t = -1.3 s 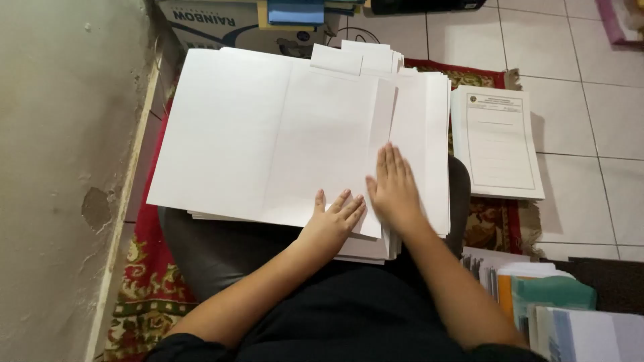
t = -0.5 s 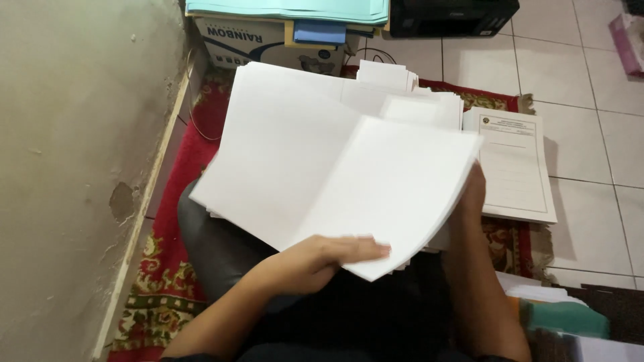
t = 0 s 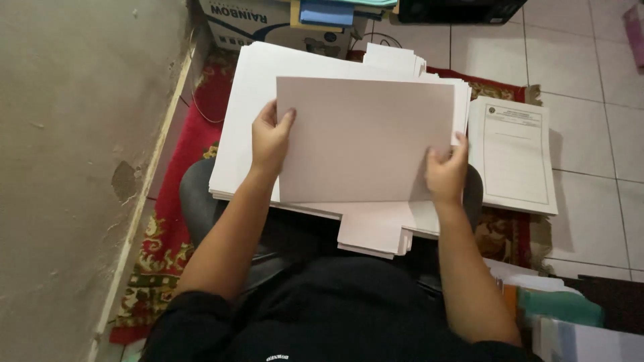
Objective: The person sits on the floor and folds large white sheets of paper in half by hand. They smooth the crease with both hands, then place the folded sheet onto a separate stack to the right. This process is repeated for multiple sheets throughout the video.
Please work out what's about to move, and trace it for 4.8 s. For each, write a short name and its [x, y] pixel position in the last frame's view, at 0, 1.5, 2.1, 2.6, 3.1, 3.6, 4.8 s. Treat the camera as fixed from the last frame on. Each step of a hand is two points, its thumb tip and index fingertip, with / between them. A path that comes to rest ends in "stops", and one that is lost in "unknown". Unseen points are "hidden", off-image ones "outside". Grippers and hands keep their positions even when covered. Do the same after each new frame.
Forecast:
white paper folder with flaps and printed cover: [364, 141] [354, 152] stops
left hand: [295, 113]/[289, 97] [323, 130]/[309, 105] [314, 132]/[307, 102] [309, 130]/[304, 101] [312, 131]/[298, 103] [313, 131]/[297, 103] [312, 126]/[292, 102]
right hand: [431, 153]/[457, 133] [333, 131]/[353, 101] [334, 169]/[351, 132] [386, 129]/[414, 110] [346, 118]/[369, 95] [346, 167]/[364, 133] [387, 130]/[413, 108]

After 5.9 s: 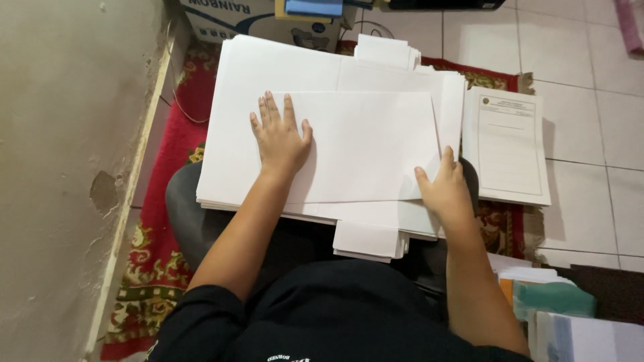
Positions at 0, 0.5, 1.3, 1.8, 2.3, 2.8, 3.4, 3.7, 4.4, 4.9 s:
white paper folder with flaps and printed cover: [350, 147] [395, 136] [427, 110] [536, 115] [498, 138] [506, 142] stops
white paper folder with flaps and printed cover: [331, 73] [331, 73] [331, 73] [331, 73] [331, 73] [331, 73] [330, 134] stops
left hand: [305, 123]/[288, 98] [345, 182]/[361, 165] [381, 169]/[389, 152] [371, 166]/[378, 144] [368, 166]/[375, 146] [360, 197]/[369, 179] [337, 234]/[349, 182] [332, 230]/[347, 183] [341, 205]/[345, 171] [352, 219]/[346, 174]
right hand: [419, 170]/[450, 150] [501, 165]/[484, 133] [462, 193]/[473, 178] [525, 176]/[537, 171] [503, 189]/[513, 183] [517, 184]/[526, 177] [365, 245]/[361, 208] [367, 250]/[367, 208] [375, 199]/[375, 188] [377, 195]/[392, 166]

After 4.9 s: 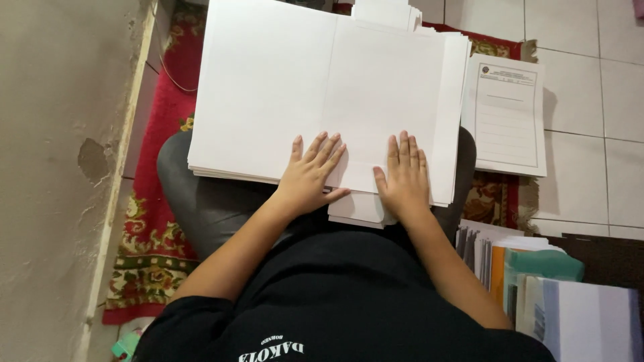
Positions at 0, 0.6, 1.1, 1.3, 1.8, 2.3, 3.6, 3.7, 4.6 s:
white paper folder with flaps and printed cover: [326, 104] [324, 101] [326, 100] [328, 106] [323, 104] [318, 105] [278, 94] stops
left hand: [349, 193]/[344, 146] [350, 191]/[351, 149] [351, 193]/[350, 151] [351, 198]/[348, 155] [355, 191]/[362, 175] [344, 189]/[352, 185] [336, 190]/[359, 167] [337, 189]/[360, 167] [342, 190]/[362, 167]
right hand: [375, 169]/[391, 139] [355, 165]/[374, 133] [358, 164]/[376, 133] [355, 166]/[369, 136] [468, 172]/[462, 160] [444, 183]/[466, 148] [377, 93]/[397, 65] [383, 73]/[402, 49] [381, 66]/[405, 41]

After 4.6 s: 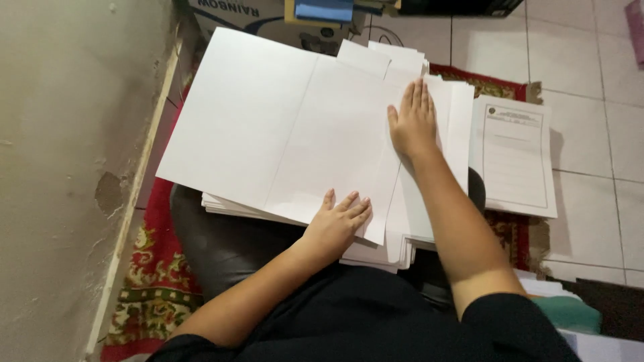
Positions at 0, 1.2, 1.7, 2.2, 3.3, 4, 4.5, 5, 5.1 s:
white paper folder with flaps and printed cover: [291, 136] [350, 154] [352, 161] [349, 159] [348, 161] [345, 162] [355, 155] [347, 159] [344, 158]
left hand: [349, 230]/[370, 208] [273, 119]/[263, 105] [314, 140]/[319, 124] [329, 142]/[310, 110] [306, 144]/[288, 120] [288, 136]/[276, 112] [349, 136]/[346, 108] [288, 128]/[273, 104] [285, 136]/[269, 113]
right hand: [388, 109]/[411, 86] [426, 162]/[438, 143] [319, 165]/[314, 141] [405, 167]/[422, 142] [398, 146]/[419, 122] [402, 142]/[424, 118] [351, 140]/[360, 110] [397, 144]/[419, 119] [404, 148]/[425, 124]

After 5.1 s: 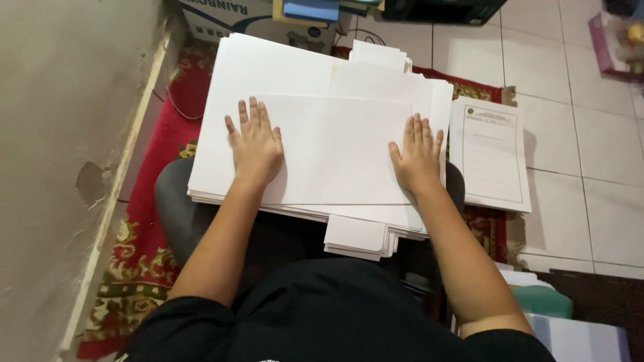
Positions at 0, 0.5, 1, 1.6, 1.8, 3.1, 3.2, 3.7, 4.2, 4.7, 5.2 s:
white paper folder with flaps and printed cover: [333, 151] [339, 156] [337, 153] [338, 161] [331, 167] [525, 147] [512, 147] [490, 150] stops
left hand: [276, 129]/[261, 106] [317, 124]/[322, 105] [287, 191]/[288, 165] [283, 215]/[279, 185] [299, 227]/[288, 185] [381, 144]/[388, 130] [386, 146]/[388, 137] [386, 147]/[384, 141] [379, 150]/[382, 142] [373, 146]/[379, 140] [370, 146]/[379, 141]
right hand: [391, 142]/[410, 120] [337, 129]/[347, 100] [389, 199]/[408, 179] [412, 192]/[416, 186] [412, 193]/[408, 193] [512, 197]/[518, 200] [500, 194]/[505, 196] [486, 197]/[496, 200] [479, 193]/[496, 192] [449, 155]/[454, 155] [449, 156]/[455, 155]

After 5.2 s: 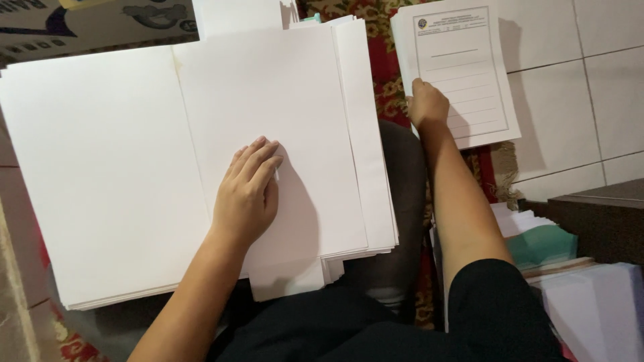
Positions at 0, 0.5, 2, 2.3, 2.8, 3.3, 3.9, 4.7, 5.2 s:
white paper folder with flaps and printed cover: [459, 73] [469, 100] stops
large white sheet with yellow stain: [195, 159] [195, 159] [214, 178] [257, 210] [210, 190] [222, 186] [227, 181] [223, 182] [230, 180]
left hand: [270, 171]/[281, 158] [274, 179]/[283, 164] [180, 293]/[179, 273] [138, 334]/[158, 303] [45, 315]/outside [235, 174]/[227, 129] [225, 170]/[214, 122] [229, 158]/[208, 114] [220, 165]/[208, 120]
right hand: [409, 98]/[417, 94] [418, 152]/[420, 163] [373, 230]/[375, 206] [490, 300]/[458, 200] [267, 268]/[275, 215] [267, 234]/[270, 187] [269, 216]/[266, 171] [281, 243]/[274, 199] [216, 116]/[209, 66]

